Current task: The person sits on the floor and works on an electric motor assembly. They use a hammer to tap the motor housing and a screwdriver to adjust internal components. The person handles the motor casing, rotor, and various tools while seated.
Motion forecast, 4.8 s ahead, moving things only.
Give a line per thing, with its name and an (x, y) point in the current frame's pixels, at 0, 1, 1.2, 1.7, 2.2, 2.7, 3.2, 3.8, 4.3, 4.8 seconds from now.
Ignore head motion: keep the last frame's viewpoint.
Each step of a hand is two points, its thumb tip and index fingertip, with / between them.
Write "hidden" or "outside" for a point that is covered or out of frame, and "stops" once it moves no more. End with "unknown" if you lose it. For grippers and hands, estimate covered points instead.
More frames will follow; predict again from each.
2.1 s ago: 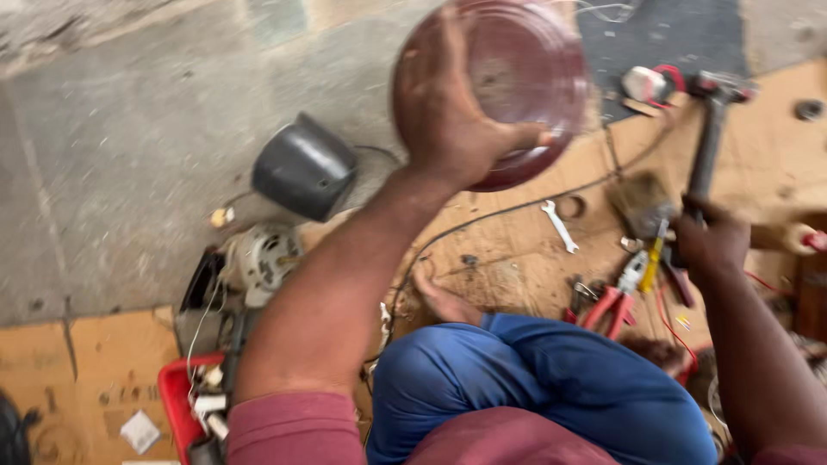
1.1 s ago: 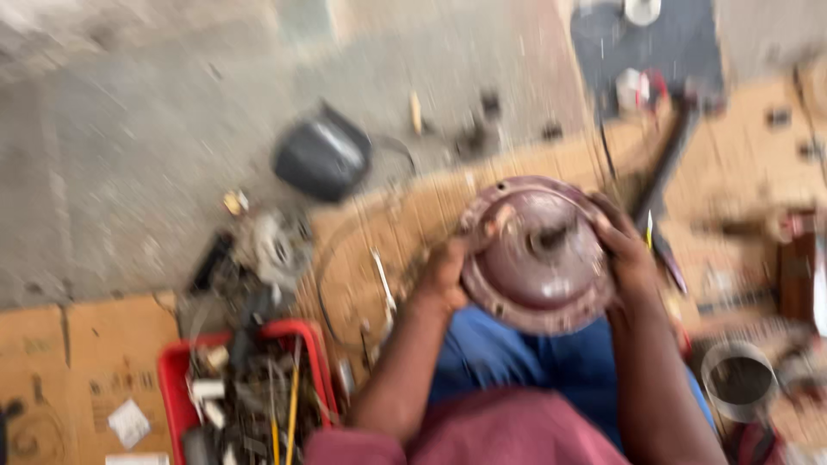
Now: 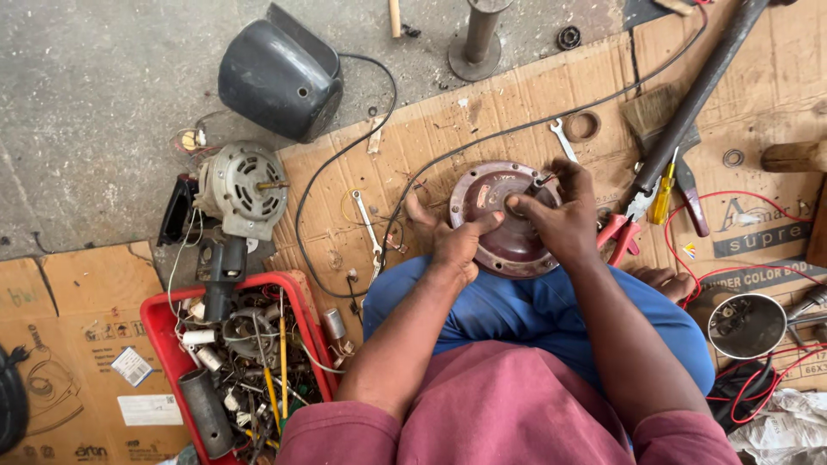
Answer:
maroon fan motor housing: (509, 220) (511, 221) (512, 218) (539, 201) (566, 188) (543, 185) (546, 183) (542, 178) (545, 185) (530, 181)
bunch of small black screws: (351, 284) (351, 284) (351, 284) (351, 284) (351, 284) (351, 284) (344, 316) (354, 306) (347, 295) (346, 279)
left hand: (499, 216)/(473, 201) (499, 217)/(474, 206) (501, 216)/(470, 207) (536, 197)/(523, 188) (458, 148)/(472, 166) (508, 208)/(467, 203) (345, 322)/(338, 318) (356, 321)/(346, 318) (349, 296)/(342, 288) (360, 275)/(356, 278)
right hand: (518, 199)/(548, 168) (515, 192)/(546, 173) (524, 189)/(535, 171) (588, 199)/(582, 195) (618, 182)/(592, 185) (540, 219)/(544, 188) (559, 213)/(562, 195) (550, 217)/(561, 188) (552, 218)/(563, 192) (556, 225)/(566, 183)

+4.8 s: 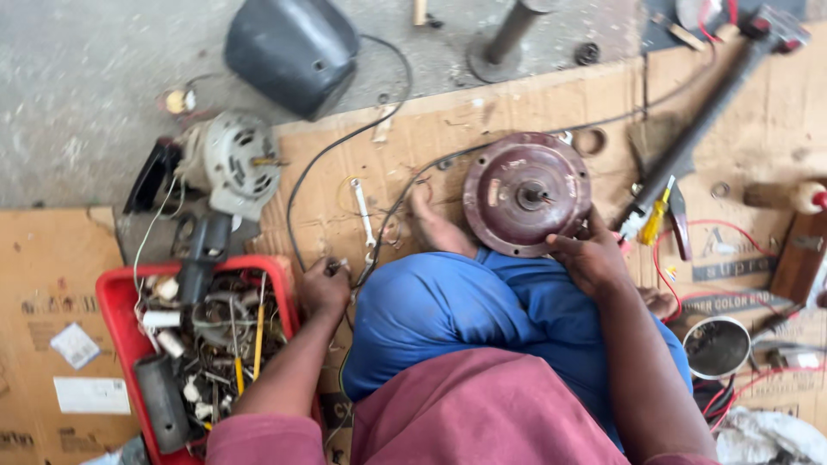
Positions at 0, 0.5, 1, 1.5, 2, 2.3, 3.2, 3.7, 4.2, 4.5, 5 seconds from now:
maroon fan motor housing: (527, 194) (524, 201) (524, 201) (503, 214) (512, 226) (515, 230) (513, 226) (512, 227) (504, 224) (511, 224) (499, 236)
yellow screwdriver: (656, 214) (656, 214) (656, 214) (633, 222) (697, 233) (689, 222) (632, 267) (611, 265) (649, 303) (631, 307) (558, 305)
bunch of small black screws: (331, 269) (383, 235) hidden hidden hidden (706, 255) (685, 252) stops
left hand: (347, 266)/(341, 268) (409, 249)/(404, 237) (566, 253)/(551, 189) (564, 240)/(547, 171) (563, 255)/(574, 173) (565, 256)/(562, 161) (562, 250)/(552, 152) (561, 252)/(551, 155) (560, 253)/(549, 153) (560, 240)/(534, 147) (480, 185)/(475, 182)
right hand: (551, 240)/(566, 201) (584, 253)/(559, 242) (685, 262)/(678, 254) (653, 253)/(670, 245) (708, 244)/(708, 249) (701, 237)/(708, 238) (680, 253)/(685, 246) (661, 251)/(660, 249) (711, 288)/(710, 291) (662, 276)/(675, 261) (580, 237)/(573, 242)

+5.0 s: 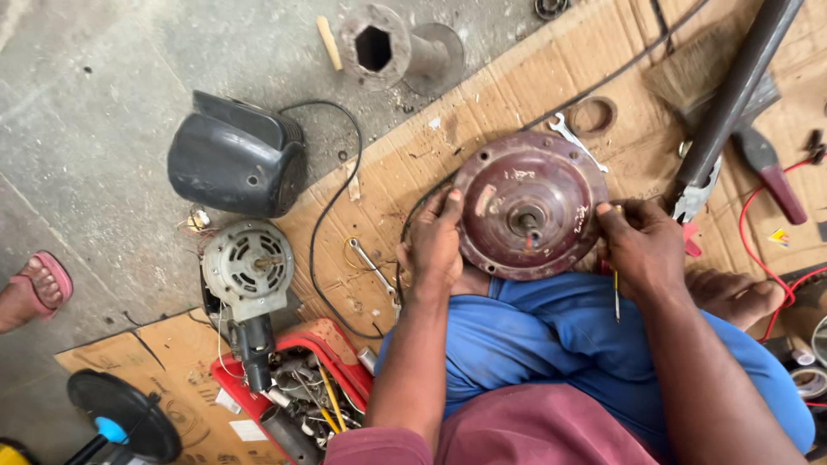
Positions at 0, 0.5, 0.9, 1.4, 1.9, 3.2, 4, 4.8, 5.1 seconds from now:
maroon fan motor housing: (530, 205) (529, 208) (530, 207) (517, 213) (505, 205) (509, 203) (509, 204) (532, 195) (518, 196)
yellow screwdriver: (615, 274) (617, 276) (615, 280) (603, 285) (643, 163) hidden (625, 152) (624, 177) (666, 179)
left hand: (456, 192)/(458, 182) (463, 199)/(459, 185) (465, 200)/(460, 186) (449, 203)/(442, 196) (439, 205)/(428, 197) (436, 211)/(429, 192) (431, 205)/(428, 193) (494, 211)/(455, 164) (532, 193)/(448, 169)
right hand: (601, 207)/(602, 208) (599, 211)/(595, 212) (598, 213)/(595, 209) (577, 221)/(574, 214) (621, 169)/(642, 140) (537, 160)/(537, 143) (533, 158)/(535, 144) (616, 178)/(646, 169) (675, 181)/(684, 171)

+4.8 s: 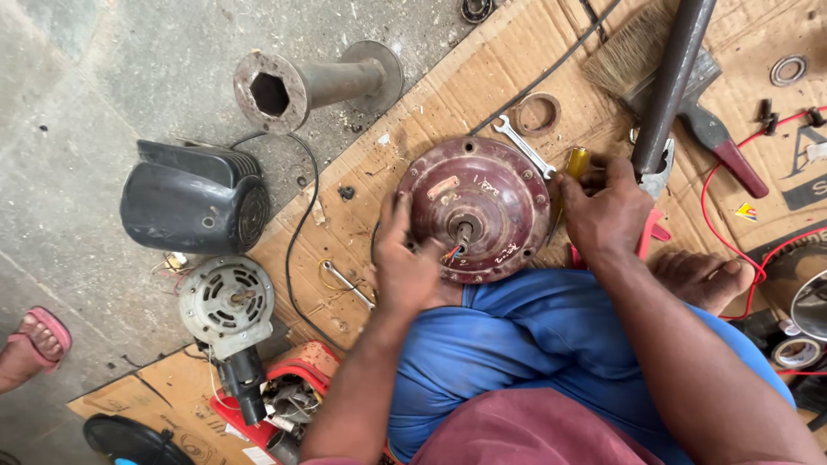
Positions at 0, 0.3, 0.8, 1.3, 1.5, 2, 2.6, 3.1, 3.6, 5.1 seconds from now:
maroon fan motor housing: (474, 209) (460, 211) (465, 216) (459, 215) (457, 215) (456, 213) (459, 214) (460, 212) (481, 228) (476, 200)
yellow screwdriver: (572, 174) (599, 180) (564, 171) (517, 178) (515, 182) (477, 198) (534, 178) (501, 154) (725, 319) (535, 327)
left hand: (444, 227)/(400, 185) (476, 206)/(395, 189) (477, 216)/(412, 181) (476, 218)/(412, 180) (477, 218)/(411, 179) (479, 229)/(412, 177) (482, 216)/(414, 175) (477, 208)/(408, 172) (470, 203)/(435, 184) (460, 145)/(456, 144)
right hand: (566, 176)/(595, 162) (609, 180)/(619, 168) (537, 173)/(582, 156) (493, 171)/(534, 168) (490, 175)/(510, 169) (468, 177)/(467, 164) (502, 161)/(510, 159) (471, 151)/(475, 141) (710, 322)/(745, 280) (533, 331)/(499, 318)

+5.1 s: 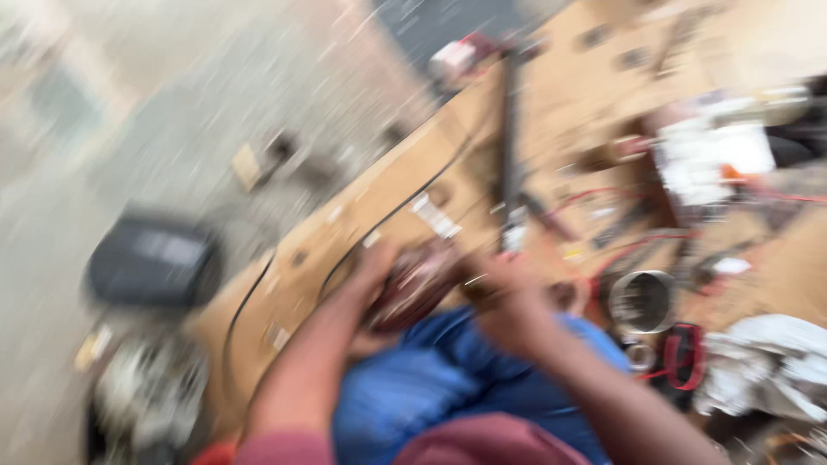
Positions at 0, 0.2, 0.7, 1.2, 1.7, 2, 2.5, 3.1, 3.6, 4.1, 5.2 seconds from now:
maroon fan motor housing: (413, 284) (417, 260) (449, 264) (437, 258) (440, 252) (442, 250) (444, 249) (424, 272) (407, 278) (406, 286) (406, 274)
yellow screwdriver: (476, 280) (476, 271) (478, 243) hidden hidden hidden (461, 233) (476, 229) (489, 253) (486, 249) (557, 205)
left hand: (400, 239)/(396, 244) (408, 217)/(403, 228) (459, 247)/(458, 221) (434, 243)/(435, 237) (435, 243)/(436, 237) (438, 237)/(435, 235) (444, 236)/(440, 225) (458, 262)/(442, 238) (459, 274)/(435, 243) (458, 282)/(442, 246) (451, 286)/(426, 238)
right hand: (475, 289)/(453, 275) (474, 261)/(462, 251) (461, 256)/(462, 227) (403, 171)/(432, 207) (374, 180)/(411, 215) (394, 178)/(412, 193) (446, 242)/(448, 200) (473, 246)/(464, 229) (462, 267)/(460, 254) (454, 267)/(456, 258) (549, 220)/(559, 205)

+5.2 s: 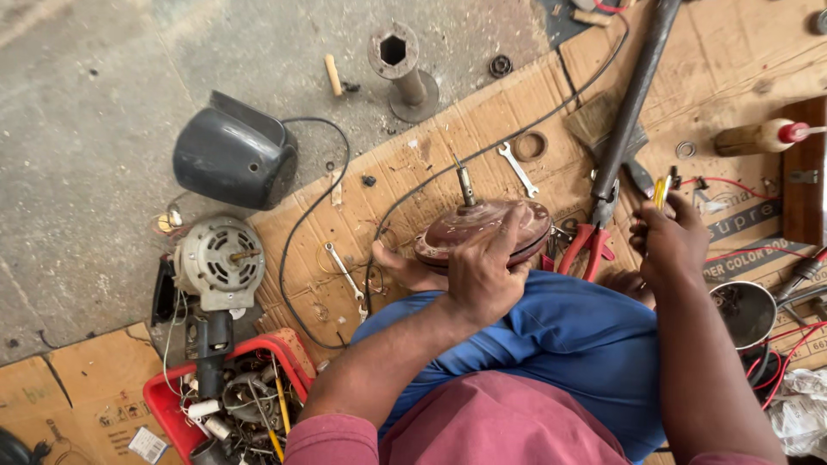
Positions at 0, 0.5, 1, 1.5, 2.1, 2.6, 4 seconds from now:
maroon fan motor housing: (483, 235) (480, 230) (494, 246) (487, 237) (480, 222) stops
yellow screwdriver: (660, 194) (630, 192) (625, 200) stops
left hand: (527, 259)/(521, 202) (525, 258)/(520, 201) (449, 242)/(429, 225) (433, 244)/(424, 233) (422, 197)/(420, 203) (425, 194)/(423, 196) (421, 201)/(419, 201)
right hand: (644, 209)/(659, 194) (624, 223)/(631, 210) (562, 238)/(556, 219) (553, 245)/(541, 221) (541, 216)/(539, 205) (541, 212)/(540, 207) (536, 209)/(537, 203)

